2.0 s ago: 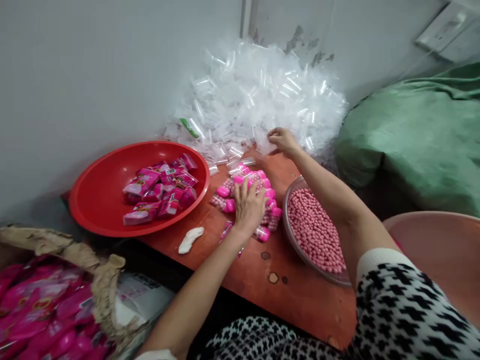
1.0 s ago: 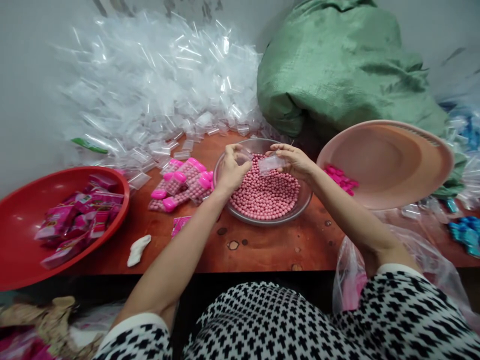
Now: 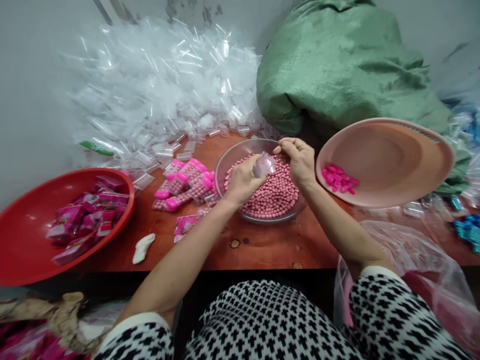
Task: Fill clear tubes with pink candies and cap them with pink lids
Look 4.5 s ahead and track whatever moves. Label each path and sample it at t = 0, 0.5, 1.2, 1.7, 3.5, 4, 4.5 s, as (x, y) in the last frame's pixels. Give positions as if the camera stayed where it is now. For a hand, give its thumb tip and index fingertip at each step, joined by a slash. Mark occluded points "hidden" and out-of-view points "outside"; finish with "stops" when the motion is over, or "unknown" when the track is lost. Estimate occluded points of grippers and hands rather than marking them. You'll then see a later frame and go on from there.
clear plastic tube: (261, 167) (258, 162) (209, 230) (248, 219) (234, 159) (249, 162) (250, 171)
clear plastic tube: (266, 163) (261, 159) (269, 223) (252, 233) (271, 158) (268, 172) (263, 176)
clear plastic tube: hidden (260, 176) (260, 176) (260, 176) hidden (256, 164) (256, 167)
left hand: (263, 174)/(264, 159) (258, 169)/(259, 155) (233, 234)/(221, 224) (237, 215)/(255, 202) (251, 165)/(227, 139) (261, 168)/(254, 147) (240, 177)/(245, 151)
right hand: (273, 143)/(272, 147) (260, 149)/(260, 151) (275, 229)/(259, 213) (253, 234)/(258, 218) (265, 164)/(264, 161) (262, 185)/(255, 152) (253, 191)/(250, 151)

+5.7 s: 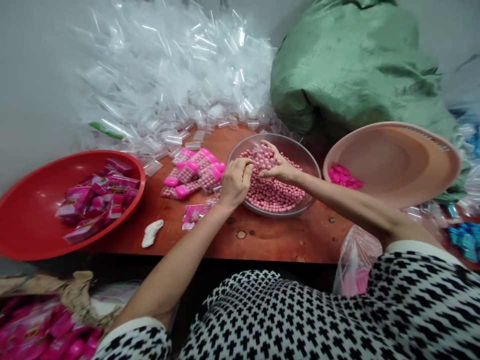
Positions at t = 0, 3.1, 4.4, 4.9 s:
clear plastic tube: (251, 160) (258, 160) (270, 171) (272, 172)
clear plastic tube: (263, 158) (267, 169) stops
pink lid: hidden hidden (283, 164) (287, 153)
peach plastic basin: (391, 166) (419, 199) (415, 202) (415, 202)
left hand: (252, 164)/(254, 163) (262, 163)/(259, 157) (278, 177)/(280, 172) (275, 172)/(278, 167)
right hand: (258, 176)/(259, 138) (421, 234)/(410, 228) (288, 174)/(284, 168) (288, 167)/(285, 159)

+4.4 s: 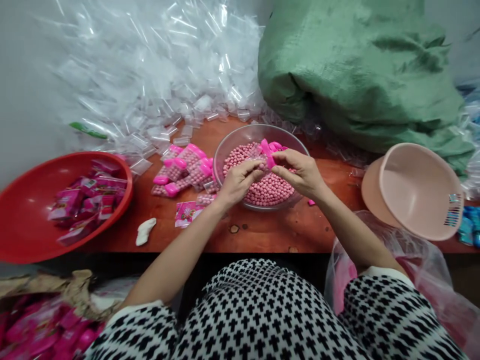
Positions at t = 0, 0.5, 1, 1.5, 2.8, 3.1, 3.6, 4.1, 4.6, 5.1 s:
clear plastic tube: (258, 165) (259, 167) (253, 167) (257, 171) (182, 165) (166, 164) (174, 172) stops
clear plastic tube: (257, 162) (257, 162) (257, 162) (257, 162) (257, 162) (253, 161) (246, 156) (265, 169) (267, 169) (265, 173)
pink lid: (269, 158) (272, 146) (263, 164) (268, 167) (194, 165) (179, 164) stops
pink lid: (311, 202) (311, 202) (311, 202) (311, 202) (311, 202) (311, 202) (311, 202) (311, 202) (316, 199) (282, 168)
right hand: (272, 169)/(270, 162) (271, 162)/(270, 153) (265, 175)/(269, 178) (266, 172)/(249, 155) (262, 150)/(261, 142) (253, 166)/(251, 160) (248, 163)/(256, 160) (317, 197)/(315, 195) (315, 199)/(317, 198) (283, 175)/(291, 168)

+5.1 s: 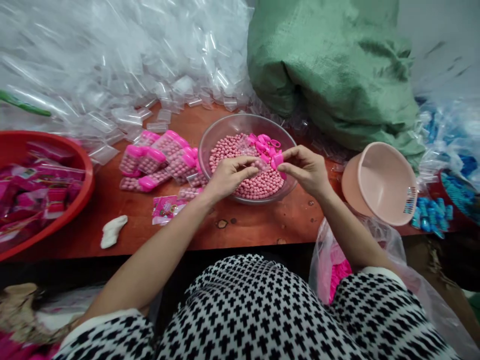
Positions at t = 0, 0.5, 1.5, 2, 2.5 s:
clear plastic tube: (257, 165) (249, 170) (249, 168) (243, 162) (154, 139)
pink lid: (277, 160) (260, 168) (265, 166) (258, 161) (166, 131)
left hand: (263, 170)/(265, 166) (257, 173)/(263, 169) (259, 170)/(261, 164) (251, 165)/(256, 163) (157, 139)/(158, 132)
right hand: (278, 167)/(284, 161) (258, 175)/(266, 173) (265, 159)/(259, 164) (252, 152)/(249, 160) (253, 138)/(252, 135)

